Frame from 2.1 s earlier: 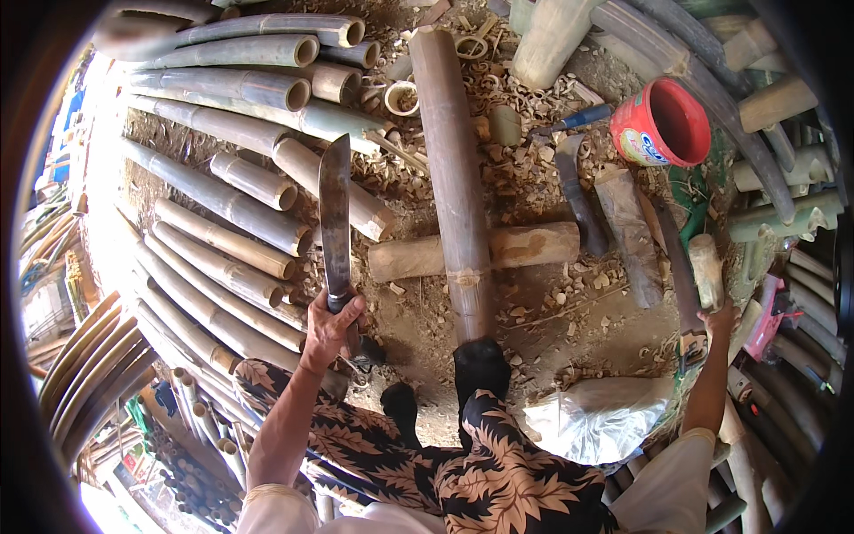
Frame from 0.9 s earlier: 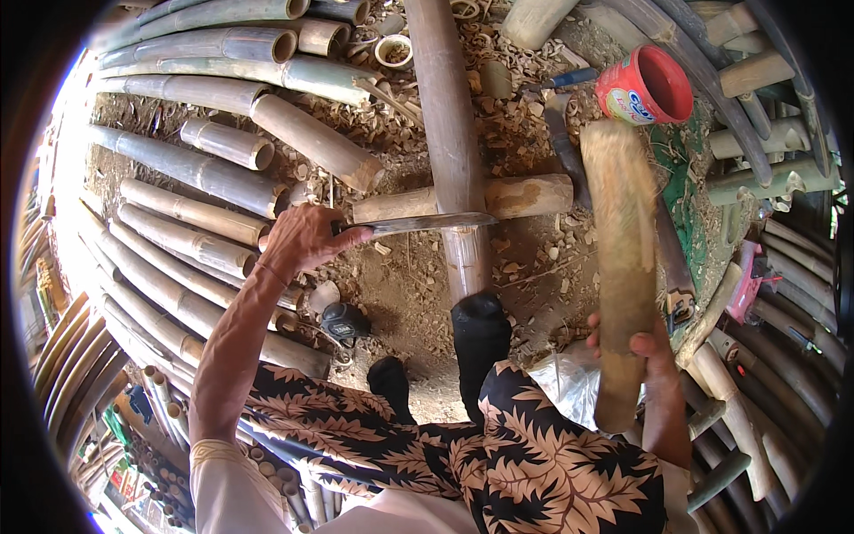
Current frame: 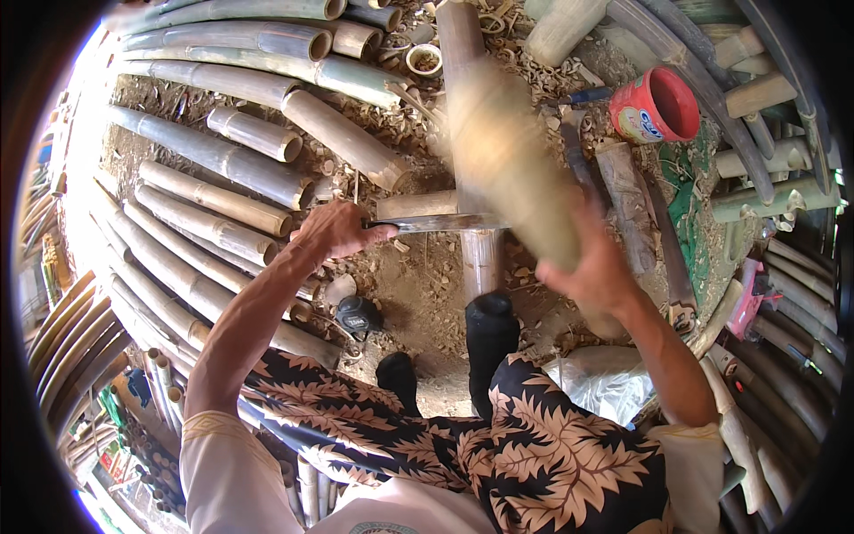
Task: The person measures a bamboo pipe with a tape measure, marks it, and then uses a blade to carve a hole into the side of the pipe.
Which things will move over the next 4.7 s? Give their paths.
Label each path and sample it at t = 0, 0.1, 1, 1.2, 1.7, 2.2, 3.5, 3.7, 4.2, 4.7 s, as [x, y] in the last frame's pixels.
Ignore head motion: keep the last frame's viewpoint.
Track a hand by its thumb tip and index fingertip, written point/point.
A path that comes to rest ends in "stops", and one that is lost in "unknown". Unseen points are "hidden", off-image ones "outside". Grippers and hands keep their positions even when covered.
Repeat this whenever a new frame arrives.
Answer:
long machete with wooden handle: [411, 224] [412, 228] [417, 238] [409, 180] [406, 284] [406, 290] [404, 289] [405, 282] stops
bamboo mallet with frayed head: [527, 187] [521, 221] [526, 235] [650, 187] [634, 233] [615, 227] [544, 243] [512, 374] [534, 302] [475, 430]
left hand: [396, 236]/[357, 243] [397, 238]/[356, 244] [406, 252]/[376, 249] [397, 177]/[362, 188] [377, 300]/[366, 289] [378, 305]/[371, 288] [374, 304]/[365, 290] [372, 293]/[365, 286] [372, 282]/[364, 280] [373, 280]/[366, 275]
right hand: [550, 253]/[579, 175] [549, 277]/[555, 197] [546, 277]/[564, 202] [619, 263]/[654, 198] [614, 300]/[646, 232] [602, 306]/[634, 226] [566, 327]/[590, 242] [558, 323]/[531, 296] [567, 310]/[550, 268] [540, 362]/[515, 341]

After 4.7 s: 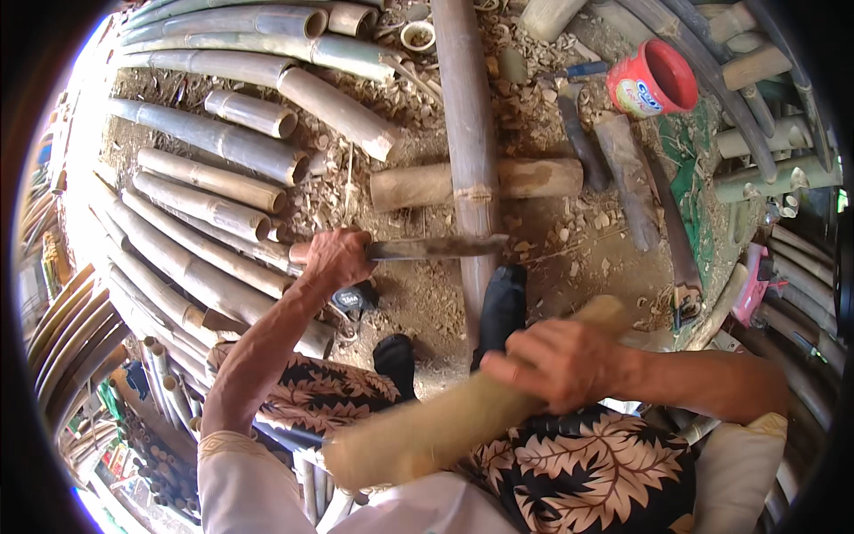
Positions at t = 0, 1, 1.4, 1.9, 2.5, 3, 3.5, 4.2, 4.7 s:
long machete with wooden handle: [403, 248] [396, 242] [399, 241] [405, 235] [402, 246] [400, 241] [394, 183] [397, 201] [398, 206]
bamboo mallet with frayed head: [474, 407] [509, 300] [487, 332] [496, 383] [548, 310] [629, 267] [627, 221] [511, 153] [493, 183]
left hand: [368, 253]/[362, 248] [371, 263]/[357, 257] [370, 247]/[360, 244] [374, 251]/[366, 242] [390, 259]/[359, 236] [386, 251]/[359, 227] [369, 193]/[333, 205] [375, 210]/[333, 227] [382, 214]/[341, 232]
right hand: [543, 333]/[516, 307] [568, 318]/[549, 267] [550, 321]/[531, 290] [536, 340]/[512, 314] [574, 373]/[592, 312] [616, 336]/[625, 294] [623, 311]/[635, 239] [530, 227]/[553, 136] [526, 208]/[540, 127]

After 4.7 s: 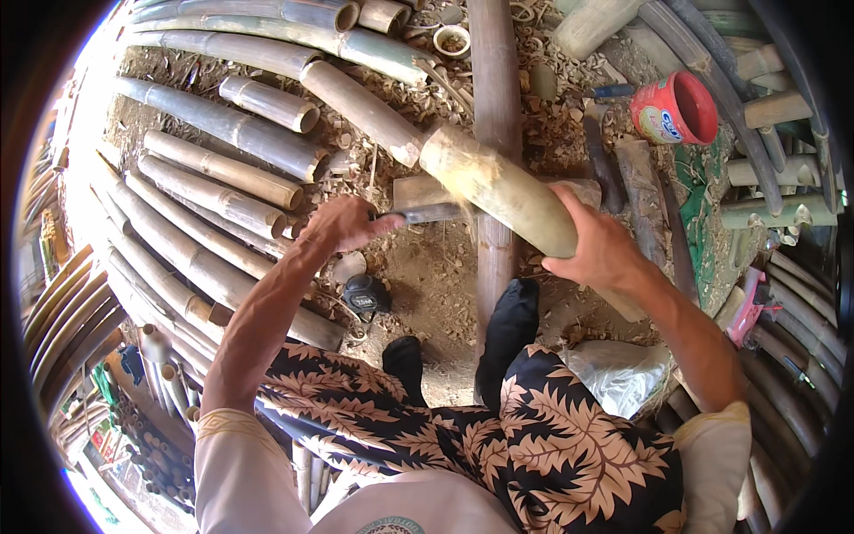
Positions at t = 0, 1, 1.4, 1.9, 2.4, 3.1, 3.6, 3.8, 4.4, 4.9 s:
long machete with wooden handle: [416, 215] [425, 224] [419, 224] [393, 243] [417, 203] [411, 207] [414, 212] [417, 212] [415, 222] [407, 271]
bamboo mallet with frayed head: [520, 207] [528, 196] [516, 217] [639, 211] [636, 213] [670, 147] [731, 135] [529, 213] [595, 152] [652, 169]
left hand: [400, 223]/[356, 237] [406, 225]/[360, 237] [397, 237]/[354, 244] [400, 251]/[362, 247] [396, 212]/[346, 209] [397, 218]/[345, 228] [400, 220]/[350, 229] [406, 226]/[355, 233] [402, 228]/[352, 233] [395, 277]/[364, 259]
right hand: [550, 235]/[570, 157] [569, 253]/[573, 176] [542, 265]/[560, 188] [627, 276]/[656, 213] [628, 281]/[642, 213] [639, 198]/[677, 134] [693, 158]/[720, 131] [549, 274]/[573, 202] [581, 224]/[627, 154] [620, 240]/[656, 181]

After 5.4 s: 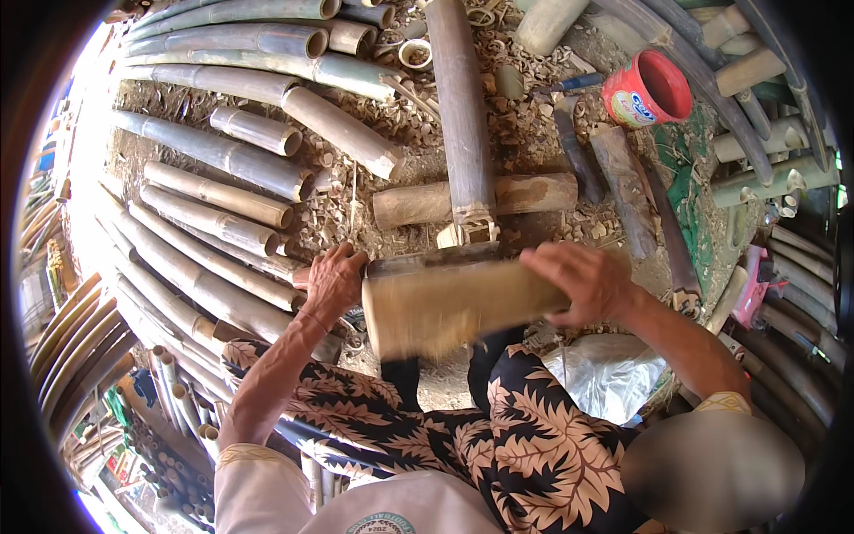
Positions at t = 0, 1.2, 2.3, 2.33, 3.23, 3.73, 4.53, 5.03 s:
long machete with wooden handle: [400, 263] [408, 215] [407, 228] [405, 228] [401, 246] [266, 158] [268, 168] [268, 168]
bamboo mallet with frayed head: [487, 296] [559, 189] [508, 213] [507, 201] [521, 257] [561, 286] [540, 252] [540, 252]
short carving knife with dark curved handle: [574, 150] [574, 150] [574, 150] [574, 150] [574, 150] [574, 150] [577, 128] [536, 265]
left hand: [373, 278]/[364, 259] [389, 226]/[351, 235] [390, 240]/[357, 247] [389, 245]/[358, 246] [373, 261]/[366, 244] [287, 174]/[260, 176] [452, 305]/[447, 287] [529, 271]/[512, 281]
right hand: [546, 305]/[527, 256] [575, 282]/[604, 199] [545, 266]/[545, 193] [546, 261]/[554, 186] [566, 276]/[530, 234] [543, 335]/[578, 307] [560, 161]/[578, 139] [531, 310]/[530, 276]

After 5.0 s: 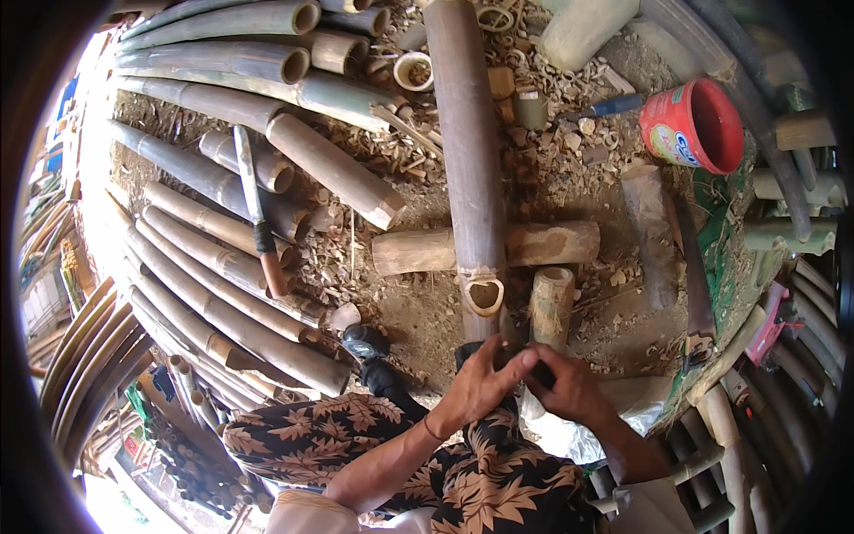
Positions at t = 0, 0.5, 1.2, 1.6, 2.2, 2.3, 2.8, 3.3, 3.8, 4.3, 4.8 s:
short carving knife with dark curved handle: [531, 366] [523, 307] [536, 295] [555, 293] [488, 338] [511, 332] [517, 240] [461, 357] [432, 334] [422, 338] [432, 318]
left hand: [528, 354]/[514, 341] [515, 302]/[530, 310] [490, 297]/[517, 288] [504, 301]/[539, 299] [490, 319]/[491, 339] [505, 314]/[515, 332] [476, 286]/[497, 304] [451, 400]/[444, 367] [420, 356]/[410, 335] [422, 360]/[407, 345] [415, 333]/[400, 325]
right hand: [530, 376]/[533, 339] [533, 337]/[529, 310] [521, 324]/[520, 306] [535, 328]/[534, 312] [486, 359]/[496, 334] [509, 352]/[515, 320] [501, 296]/[508, 291] [457, 337]/[453, 368] [445, 309]/[423, 330] [435, 311]/[416, 337] [450, 295]/[423, 311]

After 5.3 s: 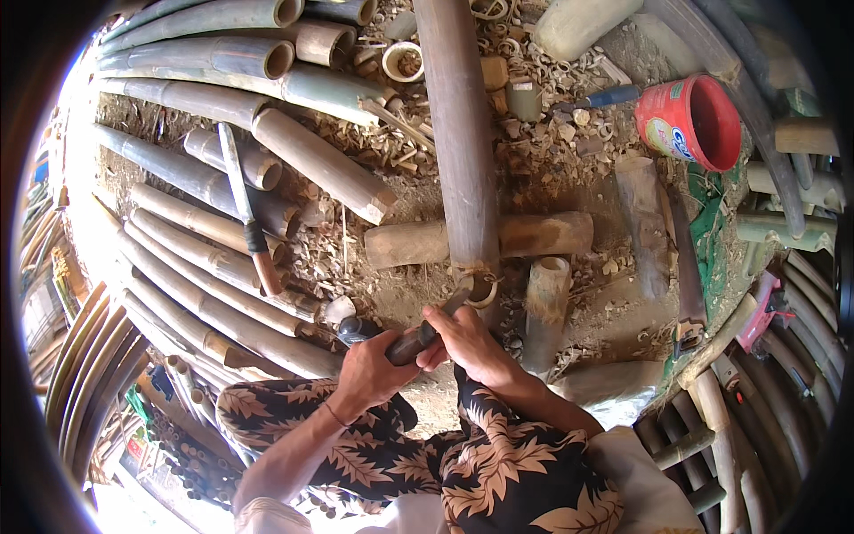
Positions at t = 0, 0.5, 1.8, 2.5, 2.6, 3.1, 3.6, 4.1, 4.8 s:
short carving knife with dark curved handle: [422, 336] [446, 280] [509, 348] [497, 344] [501, 344] [432, 314] [460, 301] [521, 345] [532, 319]
left hand: [417, 352]/[403, 343] [462, 299]/[449, 307] [503, 381]/[490, 352] [493, 381]/[480, 351] [510, 375]/[493, 343] [419, 320]/[411, 313] [452, 314]/[440, 310] [526, 324]/[516, 341] [517, 302]/[522, 313]
right hand: [432, 307]/[421, 329] [494, 288]/[477, 286] [497, 314]/[490, 335] [491, 310]/[483, 332] [494, 308]/[491, 330] [452, 296]/[436, 300] [486, 294]/[471, 297] [512, 354]/[519, 321] [522, 329]/[522, 305]

